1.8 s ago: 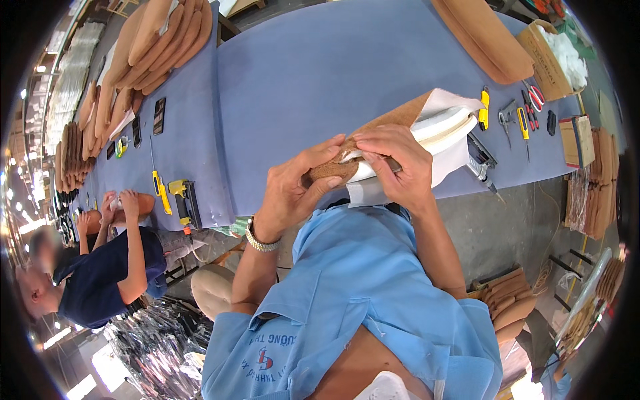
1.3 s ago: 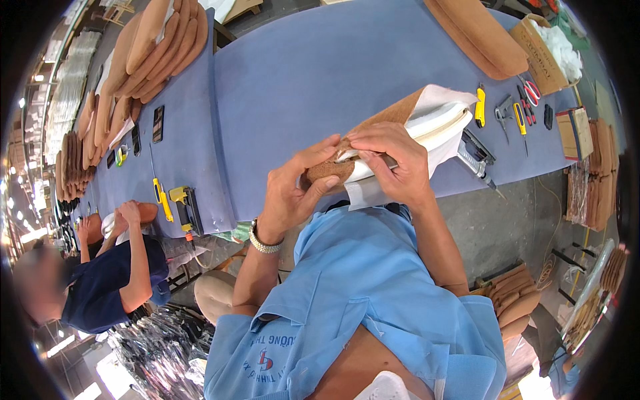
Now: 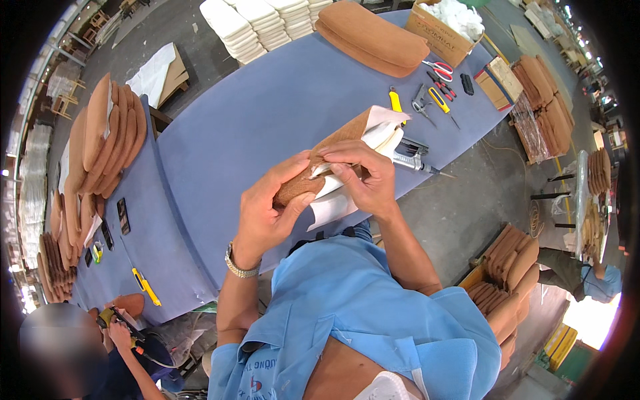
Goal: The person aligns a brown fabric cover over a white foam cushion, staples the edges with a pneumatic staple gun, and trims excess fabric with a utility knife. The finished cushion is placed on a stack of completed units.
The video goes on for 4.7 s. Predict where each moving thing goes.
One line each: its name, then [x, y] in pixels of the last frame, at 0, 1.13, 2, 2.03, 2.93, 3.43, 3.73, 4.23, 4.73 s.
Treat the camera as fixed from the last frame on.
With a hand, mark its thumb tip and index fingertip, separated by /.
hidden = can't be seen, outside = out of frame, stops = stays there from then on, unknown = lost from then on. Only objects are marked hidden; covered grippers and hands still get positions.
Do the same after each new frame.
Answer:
foam cushion with brown fabric cover: [345, 155] [331, 154] [322, 162] [322, 163] [314, 188] [304, 174] [281, 197] [287, 205] [287, 198]
left hand: [315, 196]/[306, 163] [296, 194]/[281, 169] [284, 202]/[271, 176] [282, 201]/[268, 174] [294, 249]/[271, 240] [343, 228]/[304, 243] [361, 188]/[317, 208] [369, 215]/[313, 212] [365, 224]/[353, 203]
right hand: [330, 167]/[327, 157] [300, 176]/[295, 170] [292, 187]/[290, 181] [290, 186]/[289, 180] [378, 137]/[374, 135] [332, 137]/[325, 143] [310, 178]/[297, 179] [367, 209]/[336, 190] [360, 216]/[332, 188]

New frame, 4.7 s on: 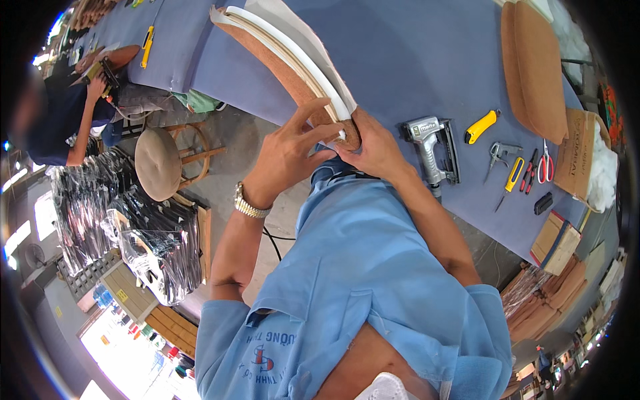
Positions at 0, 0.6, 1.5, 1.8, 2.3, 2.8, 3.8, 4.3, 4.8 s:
foam cushion with brown fabric cover: [295, 65] [296, 62] [298, 60] [302, 53] [301, 60] [301, 62] [305, 85] stops
left hand: [329, 158]/[338, 131] [336, 149]/[342, 137] [334, 137]/[332, 134] [335, 134]/[338, 130] [326, 149]/[340, 131] [325, 150]/[340, 140] [323, 157]/[330, 146] [325, 157]/[326, 146] [328, 151]/[322, 143]
right hand: [338, 148]/[346, 101] [341, 150]/[348, 110] [339, 147]/[346, 105] [348, 142]/[362, 116] [347, 147]/[353, 141] [343, 149]/[349, 145] [337, 153]/[353, 142] stops

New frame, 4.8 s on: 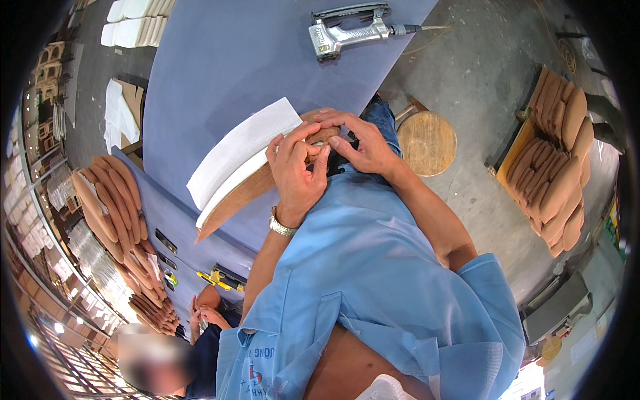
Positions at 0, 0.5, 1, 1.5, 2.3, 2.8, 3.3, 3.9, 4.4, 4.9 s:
left hand: [329, 149]/[319, 155] [326, 147]/[314, 152] [323, 143]/[313, 150] [321, 137]/[309, 139] [322, 136]/[309, 126] [322, 134]/[309, 125] [320, 153]/[306, 126] [325, 143]/[312, 137] [315, 131]/[302, 140] [322, 135]/[307, 140]
right hand: [333, 141]/[323, 122] [334, 140]/[325, 123] [334, 142]/[326, 122] [335, 138]/[325, 120] [335, 138]/[324, 116] [332, 137]/[325, 115] [328, 129]/[322, 109] [331, 129]/[324, 111] [333, 130]/[325, 112] [335, 137]/[329, 115]

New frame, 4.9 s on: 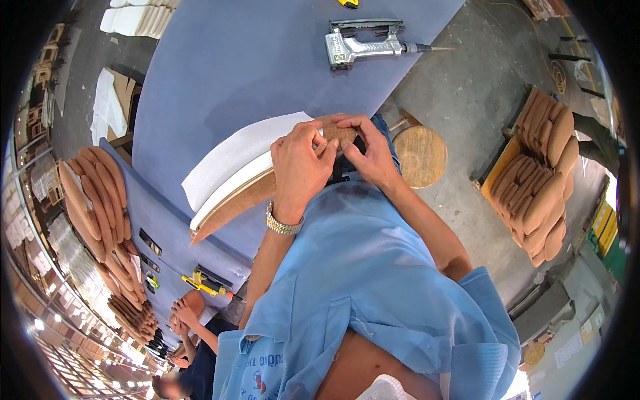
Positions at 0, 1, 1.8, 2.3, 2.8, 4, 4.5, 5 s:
foam cushion with brown fabric cover: [260, 167] [259, 167] [248, 163] [250, 157] [257, 176] [261, 191] [260, 183] [259, 186]
left hand: [334, 143]/[319, 147] [329, 145]/[316, 148] [331, 117]/[319, 126] [302, 165]/[282, 173] [335, 122]/[316, 165] [345, 154]/[332, 175] [347, 149]/[332, 167] [342, 150]/[327, 180]
right hand: [344, 146]/[340, 124] [342, 148]/[338, 127] [343, 125]/[342, 114] [340, 122]/[335, 107] [332, 143]/[322, 123] [315, 179]/[322, 159] [325, 170]/[318, 149] [316, 174]/[322, 158]

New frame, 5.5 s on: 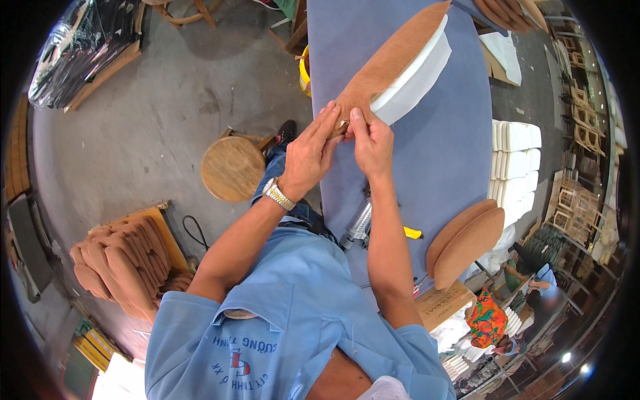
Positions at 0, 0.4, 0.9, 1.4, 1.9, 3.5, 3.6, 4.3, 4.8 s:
foam cushion with brown fabric cover: [398, 70] [399, 72] [398, 71] [370, 65] [381, 88] [403, 93] [405, 93] [408, 93] [411, 81]
left hand: [337, 136]/[336, 105] [337, 137]/[335, 104] [339, 136]/[329, 99] [344, 138]/[331, 111] [382, 183]/[382, 165] [359, 50]/[354, 72] [363, 46]/[357, 67] [350, 56]/[353, 74] [341, 43]/[337, 61]
right hand: [354, 110]/[348, 123] [353, 107]/[349, 128] [350, 109]/[345, 125] [384, 122]/[378, 115] [391, 146]/[405, 142] [445, 135]/[435, 133] [415, 123]/[396, 122] [370, 76]/[348, 92] [366, 56]/[351, 69]

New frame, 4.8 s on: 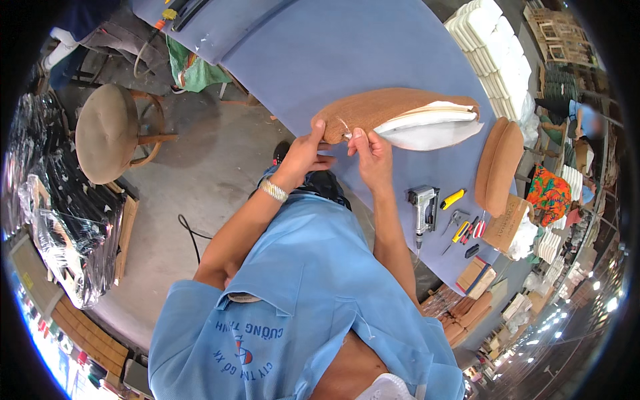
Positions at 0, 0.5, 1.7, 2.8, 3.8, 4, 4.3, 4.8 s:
foam cushion with brown fabric cover: [398, 118] [399, 118] [399, 118] [401, 103] [406, 121] stops
silver pneumatic staple gun: [423, 208] [423, 208] [423, 208] [423, 208] [421, 201] [422, 202] [383, 189] [365, 167]
left hand: [321, 124]/[325, 131] [339, 147]/[342, 118] [343, 151]/[337, 115] [320, 119]/[318, 98] [339, 145]/[337, 111] [342, 145]/[339, 110] [340, 147]/[341, 110] [328, 152]/[341, 110]
right hand: [354, 131]/[350, 147] [357, 127]/[348, 146] [354, 135]/[354, 160] [321, 125]/[314, 131] [413, 211]/[431, 200] [410, 209]/[421, 201] [361, 201]/[376, 178] [345, 188]/[359, 156]

